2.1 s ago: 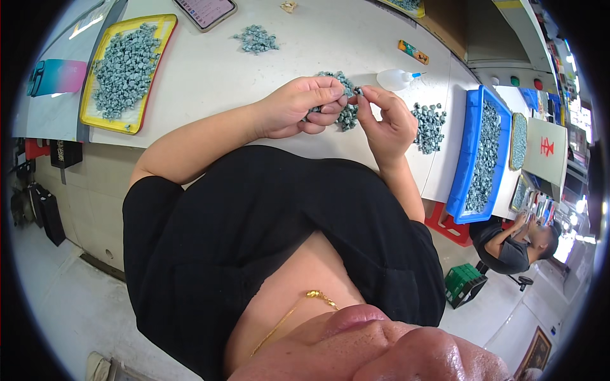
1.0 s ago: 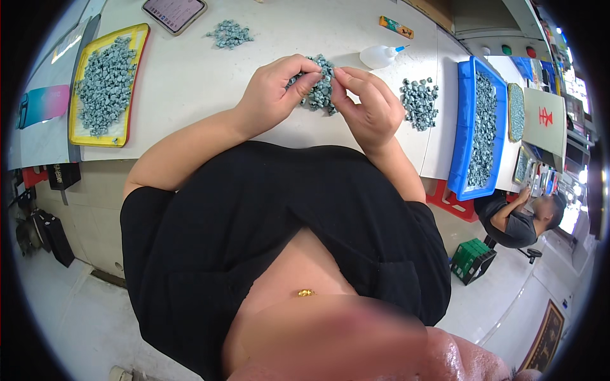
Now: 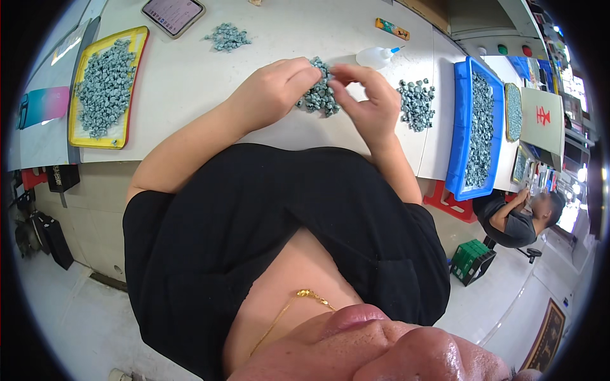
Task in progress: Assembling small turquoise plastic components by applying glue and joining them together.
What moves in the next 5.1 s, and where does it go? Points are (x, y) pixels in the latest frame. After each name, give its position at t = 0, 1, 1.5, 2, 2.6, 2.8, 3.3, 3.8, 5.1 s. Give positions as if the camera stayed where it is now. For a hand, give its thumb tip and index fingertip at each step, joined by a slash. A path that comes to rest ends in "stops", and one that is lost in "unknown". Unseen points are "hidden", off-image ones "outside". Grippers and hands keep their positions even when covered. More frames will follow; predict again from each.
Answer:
white glue bottle with blue nozzle: (375, 57) (358, 62) (359, 63) (372, 63) (369, 64) (368, 66) (374, 68) (369, 68) (379, 58)
left hand: (308, 83)/(316, 75) (311, 67)/(322, 74) (306, 63)/(311, 69) (303, 56)/(304, 72) (303, 58)/(304, 66) (304, 61)/(306, 68) (306, 64)/(312, 69) stops
right hand: (336, 79)/(343, 71) (346, 68)/(354, 48) (346, 70)/(359, 47) (356, 71)/(375, 50) (358, 72)/(373, 50) (367, 74)/(374, 53) (381, 75)/(380, 56) (383, 73)/(375, 55) (423, 62)/(425, 56)

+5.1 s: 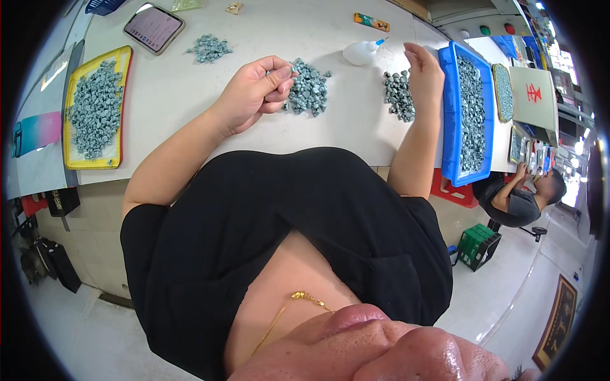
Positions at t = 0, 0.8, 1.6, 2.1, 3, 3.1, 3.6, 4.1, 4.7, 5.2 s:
white glue bottle with blue nozzle: (360, 52) (360, 52) (360, 52) (360, 52) (360, 52) (360, 52) (355, 54) (348, 56) stops
handful of turquoise plastic parts: hidden hidden (265, 106) (271, 103) (281, 97) (277, 92) (275, 94) (264, 90) (260, 86) (263, 92)
small turquoise plastic cap: hidden (421, 58) (307, 68) (301, 74) hidden hidden hidden hidden hidden hidden
left hand: (288, 69)/(291, 76) (293, 70)/(297, 81) (289, 72)/(294, 81) (291, 73)/(288, 85) (295, 79)/(298, 86) (292, 75)/(299, 80) (290, 71)/(304, 79) (282, 63)/(296, 60) (276, 56)/(290, 50) (280, 60)/(285, 69)
right hand: (405, 52)/(406, 45) (423, 60)/(422, 49) (313, 78)/(314, 66) (306, 82)/(309, 74) (372, 53)/(396, 41) (371, 57)/(397, 43) (345, 58)/(358, 45) (336, 66)/(348, 43) (349, 62)/(352, 47) (358, 59)/(351, 47)

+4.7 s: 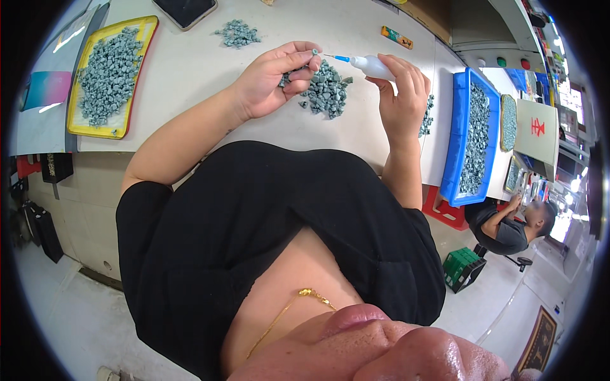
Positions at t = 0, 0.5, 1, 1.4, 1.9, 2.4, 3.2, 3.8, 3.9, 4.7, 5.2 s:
white glue bottle with blue nozzle: (376, 67) (373, 66) (370, 66) (371, 68) (399, 56) (377, 52) stops
orange and green lighter: (397, 37) (397, 37) (397, 37) (397, 37) (397, 37) (400, 37) (432, 57) (430, 56) (432, 57) (419, 53) (413, 46)
handful of turquoise plastic parts: (285, 80) (288, 86) (288, 87) (289, 88) (287, 84) (283, 85) (230, 29) (237, 36) (238, 37) (248, 47) (247, 43)
left hand: (307, 53)/(321, 51) (310, 58)/(313, 67) (311, 60)/(314, 68) (312, 63)/(316, 71) (307, 57)/(311, 66) (305, 59)/(304, 67) (233, 2)/(233, 4) (182, 3)/(182, 1) (178, 1)/outside (261, 23)/(262, 20) (259, 18)/(261, 16)
right hand: (374, 72)/(381, 59) (383, 71)/(381, 59) (389, 70)/(378, 59) (390, 71)/(378, 61) (383, 60)/(400, 48) (405, 38)/(406, 27) (424, 58)/(426, 50) (421, 57)/(423, 46) (421, 58)/(422, 49) (419, 42)/(412, 53) (418, 38)/(409, 50)

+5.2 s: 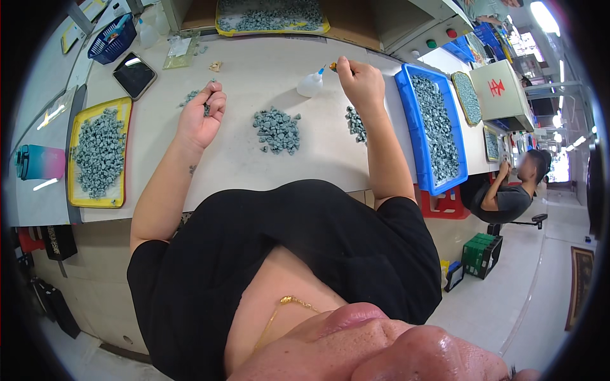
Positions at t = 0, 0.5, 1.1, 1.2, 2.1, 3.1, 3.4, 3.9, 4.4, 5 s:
orange and green lighter: (337, 68) (338, 68) (336, 69) (336, 68) hidden (340, 67) (355, 62) (357, 64) (343, 76) (344, 77)
handful of turquoise plastic parts: (207, 110) (206, 110) (206, 110) (206, 111) (206, 110) (206, 110) (205, 110) (205, 110) (208, 117) (209, 123)

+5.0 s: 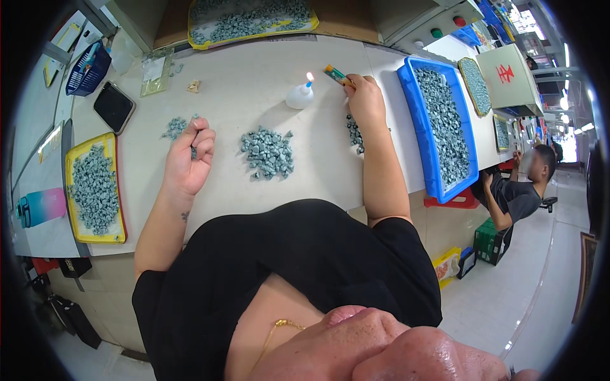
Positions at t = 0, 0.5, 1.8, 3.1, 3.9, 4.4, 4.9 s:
white glue bottle with blue nozzle: (300, 96) (300, 96) (308, 92) (291, 126) (282, 131) (286, 124) (307, 95)
handful of turquoise plastic parts: (193, 152) (199, 155) (229, 165) stops
left hand: (193, 121)/(194, 121) (199, 123)/(201, 124) (233, 134)/(236, 141) (233, 133)/(234, 148) stops
right hand: (349, 85)/(349, 78) (355, 78)/(362, 67) (294, 105)/(304, 87) (300, 129)/(294, 112) (299, 128)/(288, 115) (302, 124)/(294, 110) (312, 97)/(322, 77)

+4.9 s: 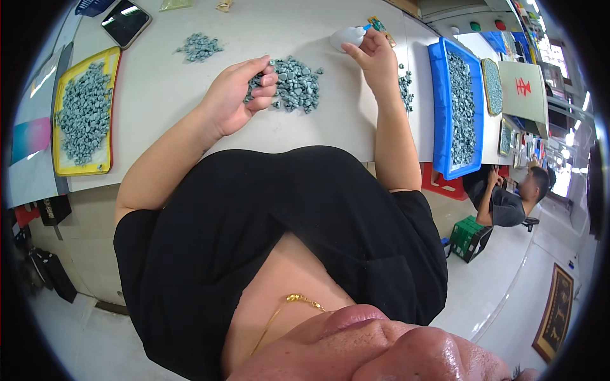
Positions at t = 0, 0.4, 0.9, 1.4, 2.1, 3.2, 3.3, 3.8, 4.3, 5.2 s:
white glue bottle with blue nozzle: (348, 39) (348, 39) (348, 39) (348, 39) (348, 39) (348, 39) (349, 38) (347, 47) (341, 50) (337, 57)
handful of turquoise plastic parts: (254, 87) (254, 88) (259, 90) (262, 92) (267, 93) (268, 88) (271, 88) (270, 86) (269, 88) (260, 88)
small turquoise plastic cap: hidden hidden (372, 61) (294, 66) (286, 63) hidden hidden hidden hidden hidden
left hand: (267, 57)/(266, 72) (268, 58)/(267, 73) (275, 61)/(272, 77) (278, 61)/(275, 79) (279, 62)/(282, 80) (277, 69)/(285, 71) (280, 69)/(288, 74) (281, 64)/(304, 67) (281, 62)/(296, 70) (273, 54)/(280, 65)
right hand: (349, 45)/(362, 30) (386, 70)/(382, 63) (369, 66)/(375, 59) (300, 72)/(299, 62) (291, 78)/(293, 68) (354, 46)/(370, 30) (345, 44)/(359, 29) (340, 49)/(346, 38) (330, 56)/(338, 37) (323, 67)/(337, 44)

